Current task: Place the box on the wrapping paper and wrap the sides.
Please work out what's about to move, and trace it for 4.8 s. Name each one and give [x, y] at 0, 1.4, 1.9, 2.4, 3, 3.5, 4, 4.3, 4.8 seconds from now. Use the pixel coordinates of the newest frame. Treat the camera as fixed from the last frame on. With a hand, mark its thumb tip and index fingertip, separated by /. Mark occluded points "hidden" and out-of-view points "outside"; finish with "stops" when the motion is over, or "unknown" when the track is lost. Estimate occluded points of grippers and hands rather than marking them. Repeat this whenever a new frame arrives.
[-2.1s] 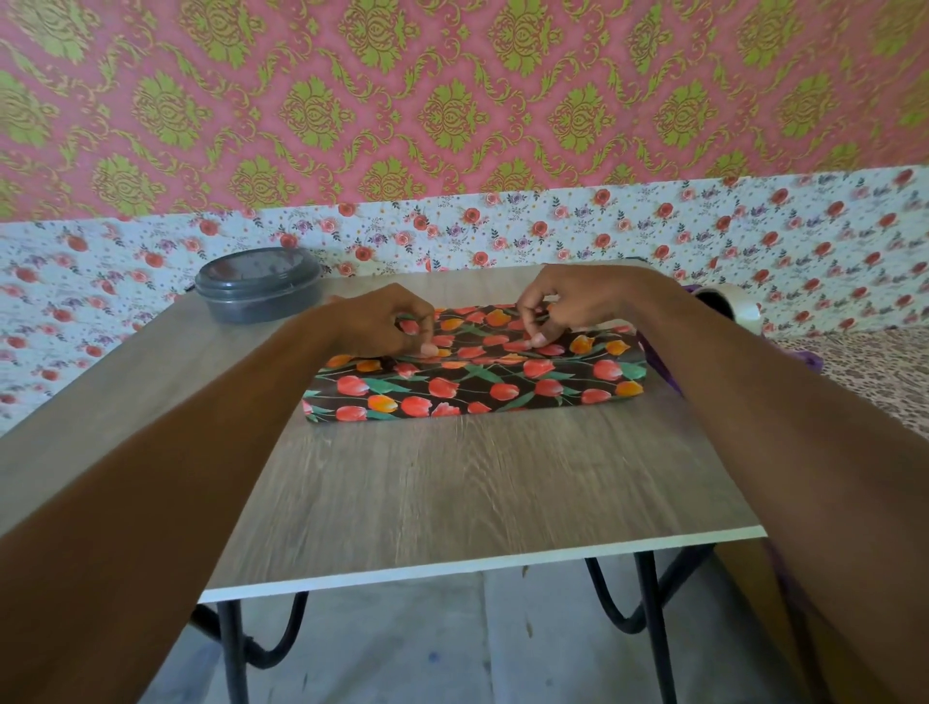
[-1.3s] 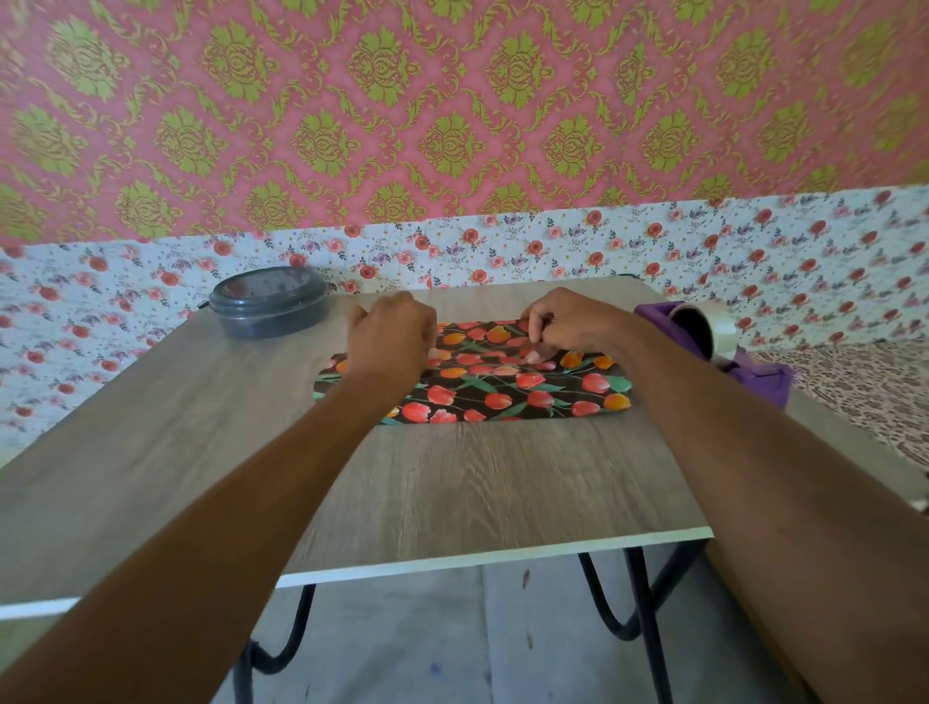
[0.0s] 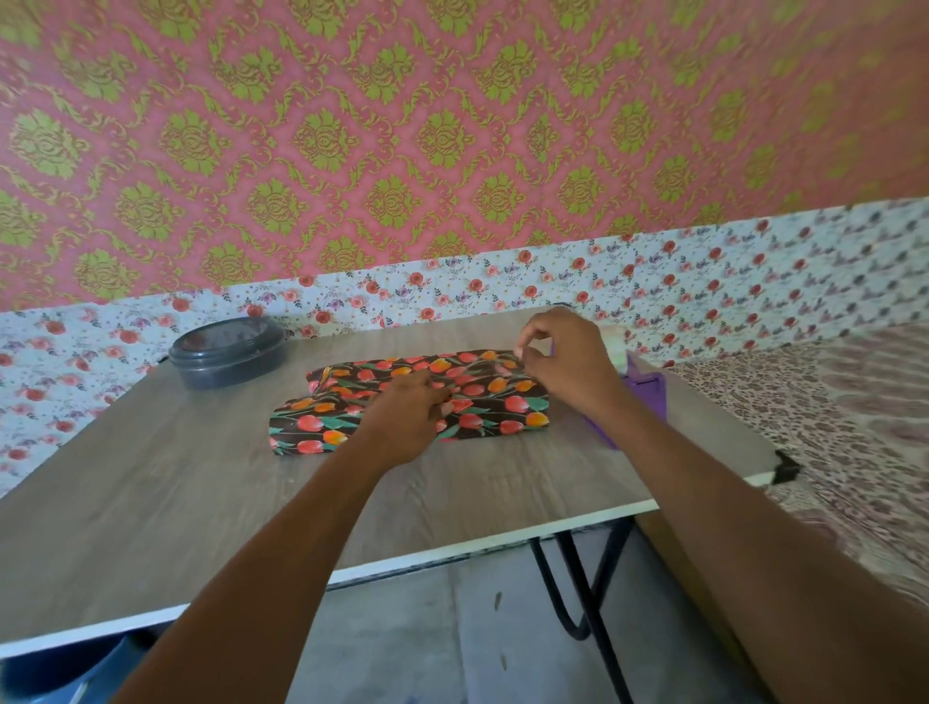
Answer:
piece of clear tape: hidden hidden hidden hidden [649, 425] [515, 372] [463, 376] [458, 380] [456, 383]
left hand: [447, 401]/[448, 388] [455, 425]/[449, 384] [455, 425]/[449, 384] [454, 428]/[452, 384] [452, 429]/[450, 384] [453, 422]/[444, 384] stops
right hand: [522, 353]/[520, 354] [596, 382]/[654, 357] [623, 355]/[645, 367] [652, 370]/[649, 370] [645, 417]/[644, 429] [521, 375]/[516, 352] [474, 376]/[485, 363] [465, 380]/[482, 374] [468, 377]/[480, 369]

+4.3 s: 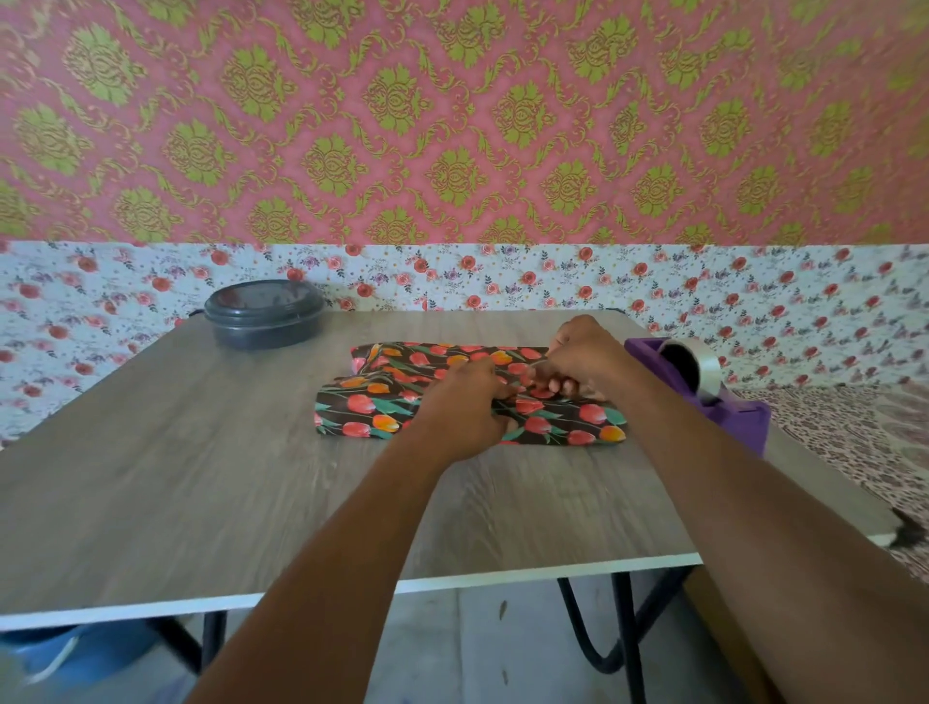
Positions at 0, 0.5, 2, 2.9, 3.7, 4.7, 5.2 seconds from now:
piece of clear tape: hidden hidden hidden hidden [752, 454] [486, 367] [477, 374]
left hand: [517, 420]/[507, 389] [513, 421]/[504, 385] [530, 417]/[524, 406] [742, 437]/[713, 400] [665, 411]/[680, 394] [461, 397]/[459, 393] [460, 394]/[457, 393]
right hand: [531, 379]/[550, 374] [535, 376]/[552, 369] [711, 372]/[722, 376] [717, 391]/[748, 401] [749, 460]/[747, 454] [493, 369]/[503, 352] [483, 372]/[499, 359]

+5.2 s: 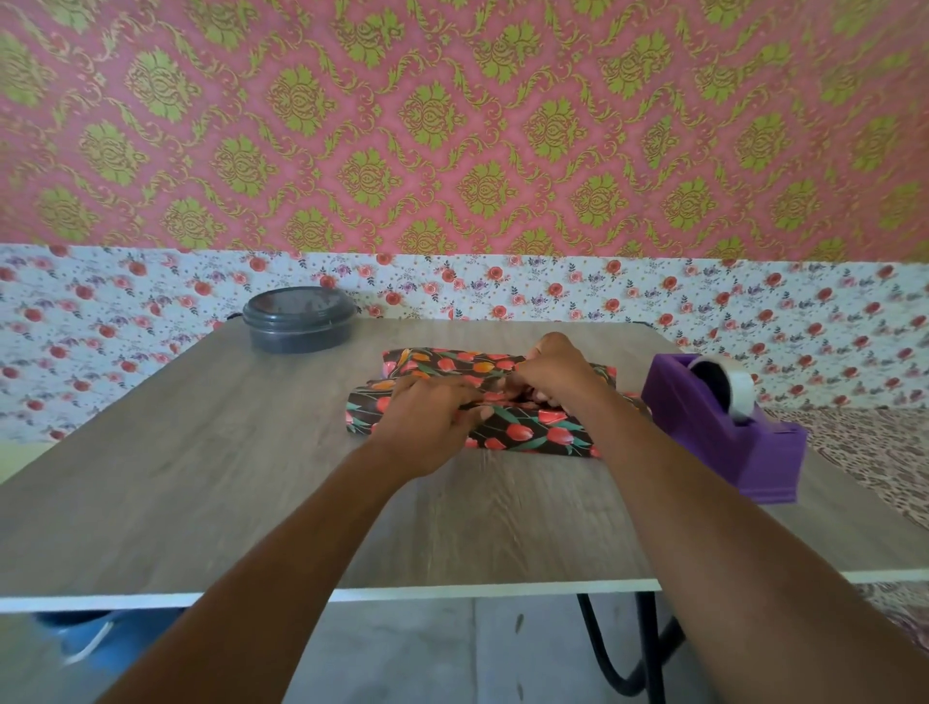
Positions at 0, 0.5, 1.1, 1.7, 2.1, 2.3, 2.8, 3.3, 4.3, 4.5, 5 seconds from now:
piece of clear tape: hidden hidden hidden hidden [790, 475] [791, 481] [649, 444] [477, 363] [443, 380] stops
left hand: [488, 404]/[484, 403] [497, 400]/[478, 412] [487, 393]/[483, 397] [765, 463]/[738, 430] [758, 454]/[725, 430] [756, 458]/[725, 430] [533, 414]/[531, 388] [427, 413]/[427, 380] [421, 413]/[424, 378] [419, 416]/[420, 380] [426, 428]/[418, 375]
right hand: [510, 383]/[526, 370] [506, 389]/[536, 381] [628, 381]/[653, 378] [755, 403]/[756, 434] [783, 482]/[797, 508] [791, 477]/[784, 501] [660, 465]/[650, 462] [474, 359]/[483, 315] [444, 379]/[462, 362] [450, 384]/[464, 377] [441, 382]/[468, 375]

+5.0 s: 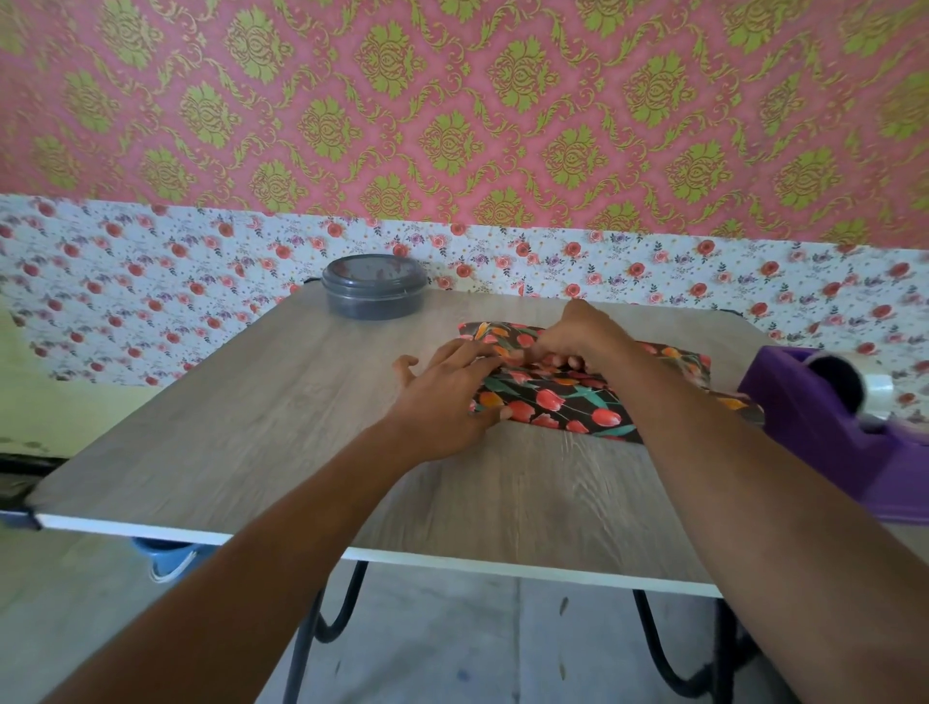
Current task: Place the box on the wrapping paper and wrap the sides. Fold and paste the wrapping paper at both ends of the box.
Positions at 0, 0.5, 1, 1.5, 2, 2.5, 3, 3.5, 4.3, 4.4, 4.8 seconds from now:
box wrapped in tulip-print paper: [584, 383] [599, 388] [589, 408] [638, 361] [669, 325] [662, 337] [658, 348] [684, 352] [679, 357] stops
left hand: [510, 404]/[502, 350] [529, 406]/[519, 344] [508, 406]/[528, 359] [550, 391]/[531, 344] [590, 339]/[601, 293] [706, 62]/[655, 112] [644, 147]/[662, 145] [600, 153]/[602, 169] [656, 194]/[646, 253] [667, 213]/[659, 224] [665, 235]/[670, 228]
right hand: [523, 359]/[551, 354] [598, 325]/[613, 323] [654, 341]/[639, 364] [709, 435]/[705, 396] [720, 317]/[764, 251] [708, 298]/[732, 245] [717, 308]/[727, 261] [716, 304]/[817, 220] [725, 306]/[781, 224] [724, 308]/[786, 226] [719, 315]/[797, 239]

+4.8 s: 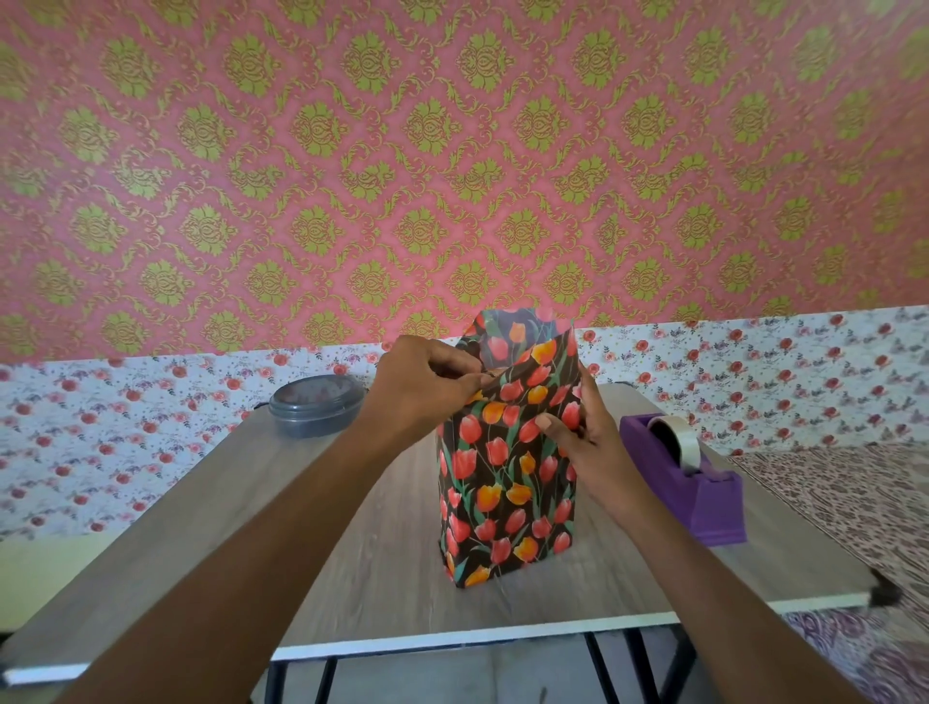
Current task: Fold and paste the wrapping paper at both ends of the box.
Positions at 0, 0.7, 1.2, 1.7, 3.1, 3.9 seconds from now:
piece of clear tape: hidden hidden hidden [734, 525] [491, 361] hidden
left hand: [482, 372]/[485, 367] [471, 379]/[481, 368] [473, 381]/[486, 369] [474, 380]/[484, 372] [500, 391]/[457, 333] [486, 387]/[490, 374]
right hand: [537, 414]/[570, 360] [693, 467]/[718, 484] [705, 450]/[710, 452] [729, 538]/[724, 522] [502, 354]/[508, 335] [513, 340]/[543, 296]

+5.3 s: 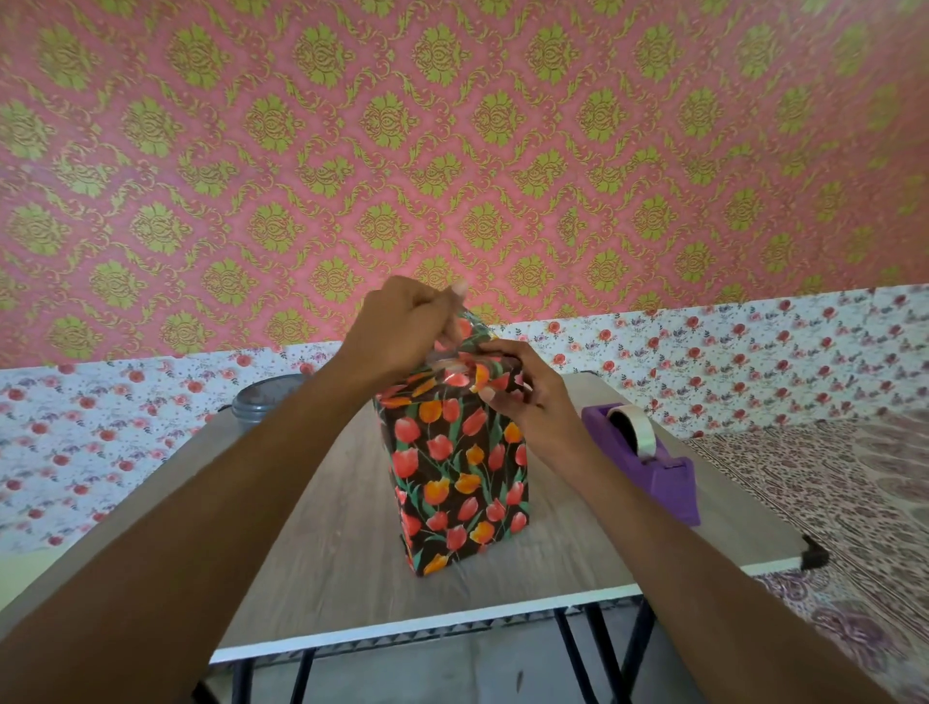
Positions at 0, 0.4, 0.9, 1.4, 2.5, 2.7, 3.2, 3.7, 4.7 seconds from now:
piece of clear tape: hidden hidden hidden hidden hidden hidden hidden [670, 493] [477, 351]
left hand: [462, 285]/[460, 333] [478, 354]/[486, 348] [502, 363]/[485, 364] [503, 365]/[490, 358] [496, 372]/[486, 357] [496, 369]/[486, 355] [496, 371]/[486, 356] stops
right hand: [480, 388]/[482, 349] [483, 396]/[499, 356] [488, 406]/[512, 357] [485, 405]/[516, 356] [632, 444]/[664, 469] [636, 456]/[672, 461] [664, 438]/[674, 446] [665, 500]/[665, 509] [484, 348]/[501, 327]

